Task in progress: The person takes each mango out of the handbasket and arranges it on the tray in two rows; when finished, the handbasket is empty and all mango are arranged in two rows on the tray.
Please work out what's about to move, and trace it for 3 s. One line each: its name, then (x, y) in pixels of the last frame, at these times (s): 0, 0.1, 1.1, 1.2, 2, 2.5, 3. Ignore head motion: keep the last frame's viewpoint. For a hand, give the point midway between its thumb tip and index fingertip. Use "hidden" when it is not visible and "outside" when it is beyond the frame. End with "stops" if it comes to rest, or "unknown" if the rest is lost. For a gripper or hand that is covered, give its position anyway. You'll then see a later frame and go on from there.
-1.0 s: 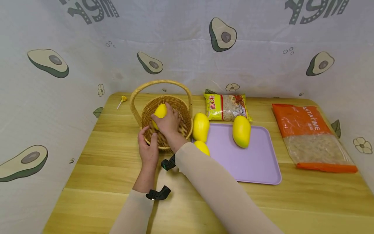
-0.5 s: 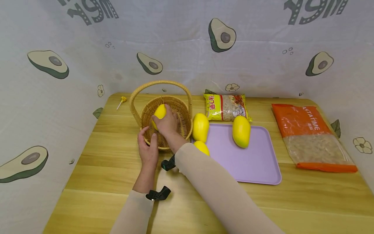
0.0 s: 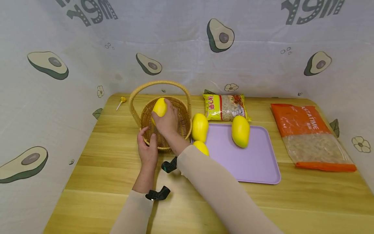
yellow mango: (160, 109) (159, 108) (184, 136) (191, 137) (227, 156) (241, 161) (243, 163)
right hand: (164, 105) (163, 105) (186, 136) (193, 137) (234, 151) (245, 156) (248, 158)

